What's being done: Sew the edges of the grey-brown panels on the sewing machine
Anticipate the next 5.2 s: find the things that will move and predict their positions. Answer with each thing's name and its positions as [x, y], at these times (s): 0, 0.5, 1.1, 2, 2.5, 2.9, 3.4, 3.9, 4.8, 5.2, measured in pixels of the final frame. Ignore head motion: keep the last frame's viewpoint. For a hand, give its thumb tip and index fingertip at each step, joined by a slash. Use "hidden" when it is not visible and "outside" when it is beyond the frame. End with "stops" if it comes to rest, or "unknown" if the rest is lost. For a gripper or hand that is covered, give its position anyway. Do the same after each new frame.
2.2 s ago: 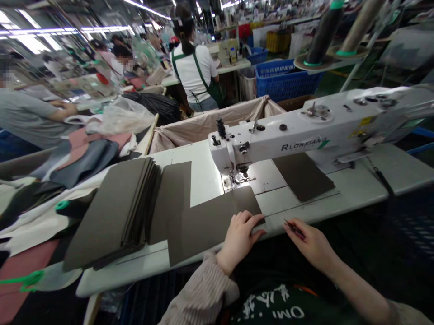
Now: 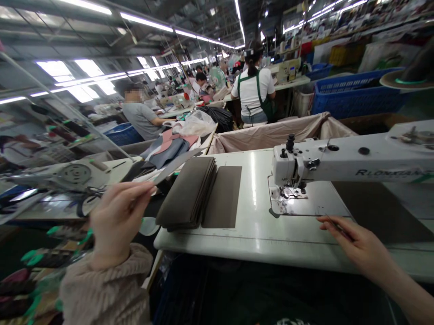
grey-brown panel: [170, 170] [184, 189] stops
grey-brown panel: [381, 210] [380, 209] [323, 244] [277, 245] [277, 243] [277, 244] [272, 235] [271, 219] [267, 196] [265, 187]
small thread snips: [339, 229] [382, 234] [287, 288] [293, 211] stops
left hand: [154, 194]/[153, 186] [202, 215]/[206, 207] [313, 258]/[323, 235] [282, 221]/[283, 203] [283, 221]/[284, 201] unknown
right hand: [330, 230]/[322, 220] [381, 236]/[369, 220] [285, 285]/[280, 282] [296, 212]/[287, 200] stops

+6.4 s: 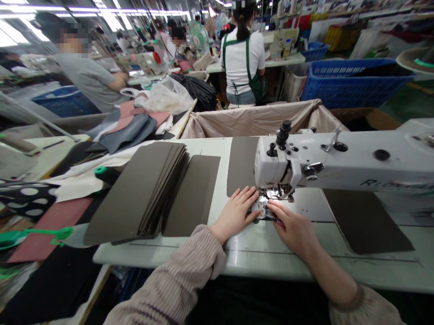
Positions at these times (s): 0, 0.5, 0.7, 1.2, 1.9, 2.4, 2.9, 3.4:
grey-brown panel: [243, 167] [244, 166] [243, 165] [243, 165] [237, 186] [226, 250] [252, 232] [254, 234]
small thread snips: [275, 219] [275, 220] [275, 219] [275, 219] [278, 220] [280, 272] [343, 300] [315, 297]
left hand: [260, 212]/[262, 193] [261, 213]/[262, 193] [260, 213]/[261, 192] [260, 213]/[262, 193] [268, 240]/[258, 204] [189, 311]/[216, 300] [301, 291]/[305, 286] [297, 287]/[300, 288]
right hand: [278, 220]/[267, 205] [278, 220]/[267, 205] [278, 220]/[267, 205] [278, 220]/[267, 205] [279, 221]/[270, 207] [286, 270]/[269, 247] [331, 294]/[325, 287] [314, 302]/[319, 310]

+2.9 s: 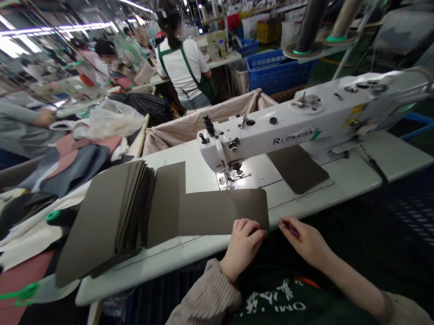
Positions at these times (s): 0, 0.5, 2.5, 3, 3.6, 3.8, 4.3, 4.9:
grey-brown panel: [222, 212] [223, 212] [87, 215] [91, 220] stops
grey-brown panel: [298, 168] [298, 168] hidden [247, 232] [236, 244] [238, 241] [236, 240] [233, 236]
small thread snips: [291, 228] [276, 237] hidden [232, 292] [240, 196] stops
left hand: [265, 237]/[268, 232] [261, 235]/[263, 234] [119, 246]/[114, 229] [258, 234]/[262, 210] [229, 205]/[228, 188] [230, 202]/[228, 184] stops
right hand: [283, 228]/[281, 227] [276, 240]/[280, 244] unknown

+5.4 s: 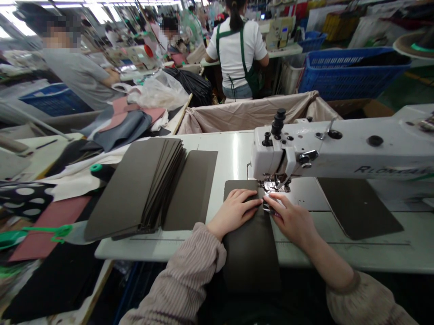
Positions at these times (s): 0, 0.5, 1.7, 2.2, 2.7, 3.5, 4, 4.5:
grey-brown panel: [249, 231] [248, 222] [243, 183] [241, 172] [241, 164] [241, 160] [240, 160] [235, 172]
left hand: [257, 209]/[264, 202] [256, 208]/[263, 200] [254, 207]/[263, 201] [253, 207]/[263, 199] [254, 203]/[260, 193] [257, 201]/[260, 186] [256, 201]/[260, 187] [255, 212]/[254, 195]

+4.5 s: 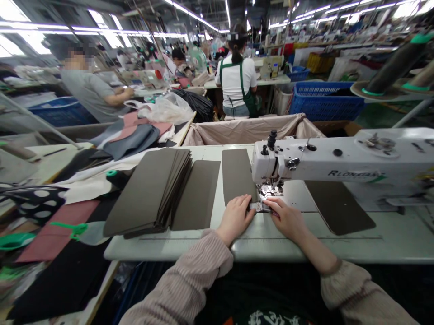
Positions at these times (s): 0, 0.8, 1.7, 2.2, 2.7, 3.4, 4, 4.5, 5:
grey-brown panel: [237, 178] [223, 242] [241, 223] stops
small thread snips: [271, 211] [278, 250] [303, 261] [304, 261] [302, 261] [301, 262] [307, 263] [300, 262] [301, 262]
left hand: [255, 211]/[253, 197] [177, 274]/[206, 282] [288, 249]/[287, 251] [289, 252]/[281, 263] [282, 247]/[288, 249] [284, 253]/[290, 249] [285, 254]/[291, 249] [287, 251]/[288, 252] [289, 253]/[289, 254]
right hand: [274, 212]/[264, 201] [281, 252]/[265, 233] [301, 265]/[304, 269] stops

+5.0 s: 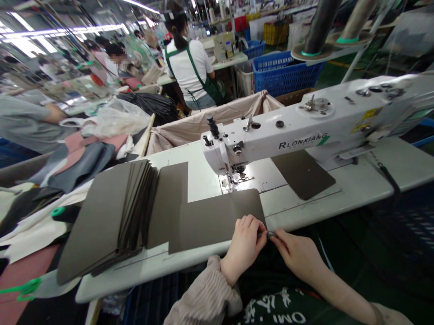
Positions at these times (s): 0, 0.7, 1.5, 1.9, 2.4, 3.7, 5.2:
grey-brown panel: [216, 220] [228, 223] [35, 183] [98, 215] [95, 221] stops
grey-brown panel with a white speck: [302, 173] [302, 173] [302, 173] [301, 173] [242, 235] [228, 238] [223, 222]
small thread snips: [277, 237] [283, 221] [306, 198] [313, 191] [240, 267] [243, 199] [243, 199]
left hand: [264, 234]/[264, 235] [196, 256]/[202, 236] outside/[7, 235] [116, 247]/[110, 225] [259, 237]/[263, 215] unknown
right hand: [276, 239]/[279, 245] [280, 222]/[271, 218] [301, 203]/[296, 189] [312, 192]/[305, 184] [234, 269]/[228, 267] [248, 198]/[234, 190] [247, 198]/[235, 190]

